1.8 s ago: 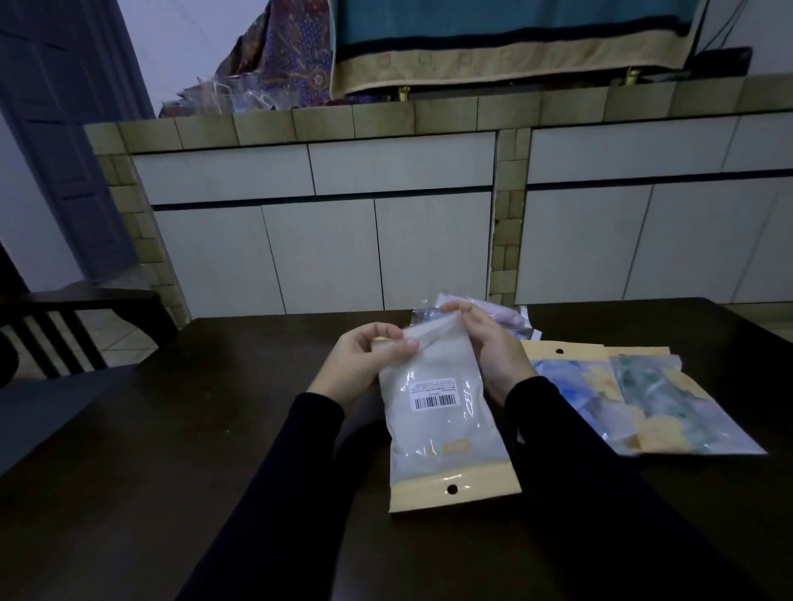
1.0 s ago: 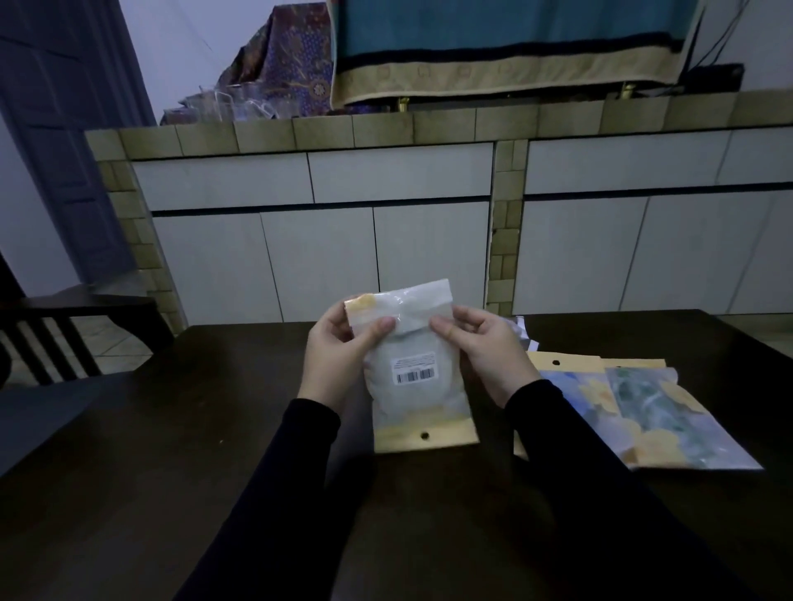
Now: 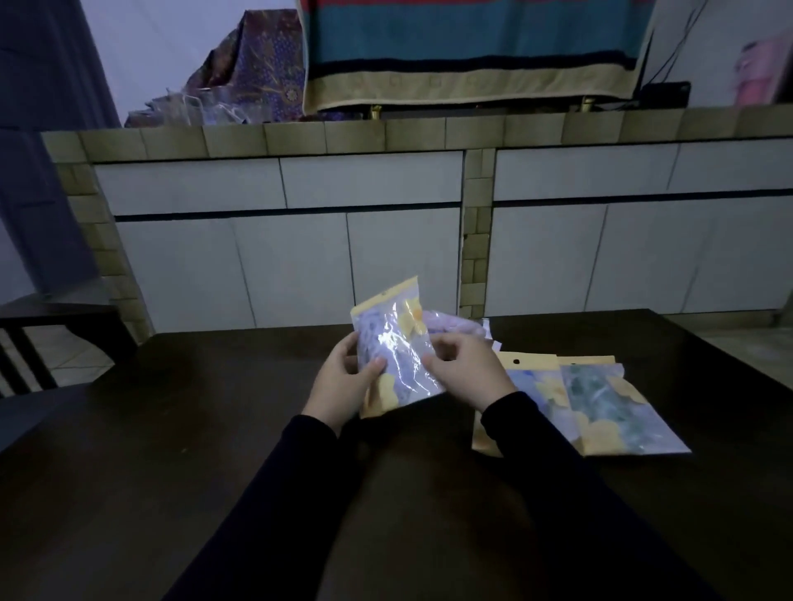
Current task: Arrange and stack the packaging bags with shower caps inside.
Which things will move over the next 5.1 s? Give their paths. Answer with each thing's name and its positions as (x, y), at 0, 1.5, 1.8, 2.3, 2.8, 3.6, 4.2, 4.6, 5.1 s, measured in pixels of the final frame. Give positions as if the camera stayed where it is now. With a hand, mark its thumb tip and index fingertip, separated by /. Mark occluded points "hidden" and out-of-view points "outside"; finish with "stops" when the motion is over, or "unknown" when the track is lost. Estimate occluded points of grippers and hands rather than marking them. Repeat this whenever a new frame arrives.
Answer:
yellow floral bag with purple shower cap: (396, 347) (528, 418) (512, 411) stops
clear bag with blue shower cap: (414, 336) (414, 336) (424, 339) (409, 343) (355, 331) (368, 396) (395, 391) (397, 393) (383, 392)
left hand: (390, 358)/(369, 334) (437, 361)/(424, 355) (402, 340)/(382, 333) (389, 329)/(384, 341) (325, 315)/(320, 314) (350, 327)/(343, 325) (372, 329)/(367, 329) (369, 332)/(371, 316) (368, 309)/(372, 330)
right hand: (424, 353)/(417, 340) (515, 350)/(505, 343) (455, 332)/(445, 335) (423, 332)/(411, 327) (360, 323)/(363, 301) (353, 324)/(357, 312) (376, 328)/(375, 329) (392, 329)/(390, 315) (400, 324)/(396, 322)

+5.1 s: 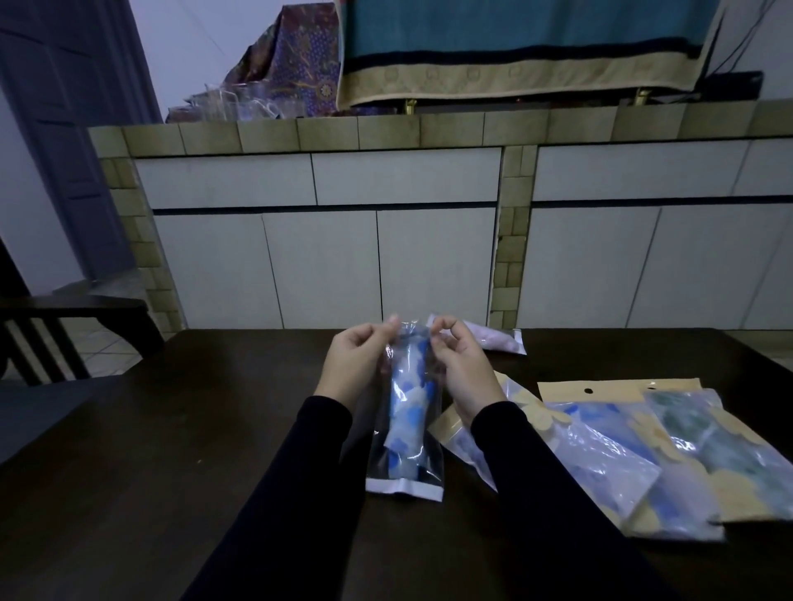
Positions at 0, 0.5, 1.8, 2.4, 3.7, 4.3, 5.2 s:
yellow floral bag with purple shower cap: (572, 456) (572, 456) (524, 471) (556, 447) (557, 457) stops
clear bag with blue shower cap: (409, 409) (398, 408) (413, 372) (499, 436) (486, 451) stops
clear bag with pink shower cap: (487, 337) (487, 337) (487, 337) (487, 337) (456, 329) (464, 275) (507, 351)
left hand: (396, 320)/(400, 343) (404, 340)/(384, 317) (425, 371)/(395, 348) (511, 433)/(489, 416) (431, 326)/(426, 333) (450, 258)/(444, 254) (514, 290)/(492, 266)
right hand: (431, 337)/(427, 335) (411, 347)/(424, 327) (469, 425)/(460, 372) (551, 415)/(578, 398) (464, 319)/(455, 315) (466, 267)/(474, 236) (531, 299)/(525, 290)

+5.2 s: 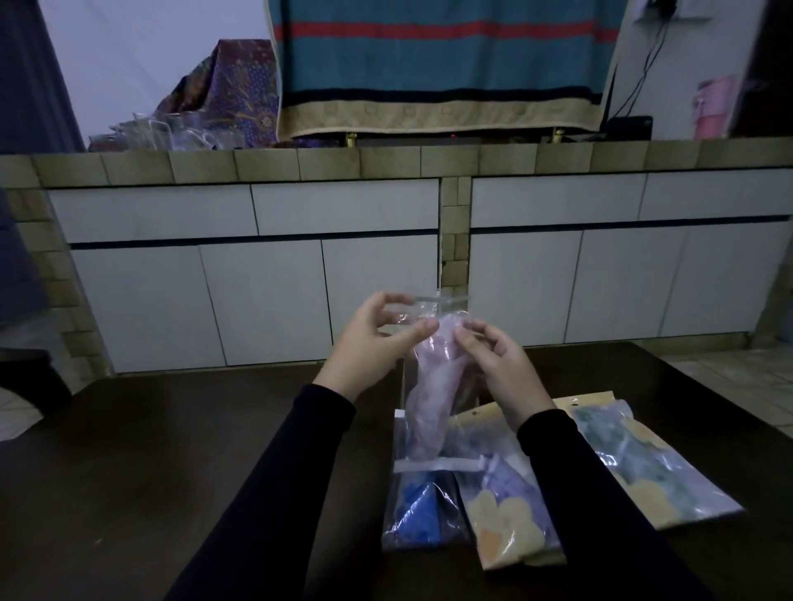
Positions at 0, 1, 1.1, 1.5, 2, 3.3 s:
clear bag with pink shower cap: (435, 384) (433, 412) (436, 411) (429, 400) (429, 360) hidden
left hand: (438, 323)/(418, 300) (420, 327)/(427, 338) (394, 290)/(427, 344) (434, 349)/(423, 331) (422, 326)/(420, 301) (442, 448)/(426, 434)
right hand: (458, 330)/(452, 321) (451, 341)/(448, 335) (454, 339)/(452, 336) (464, 341)/(450, 344) (451, 320)/(449, 305) (442, 430)/(441, 436)

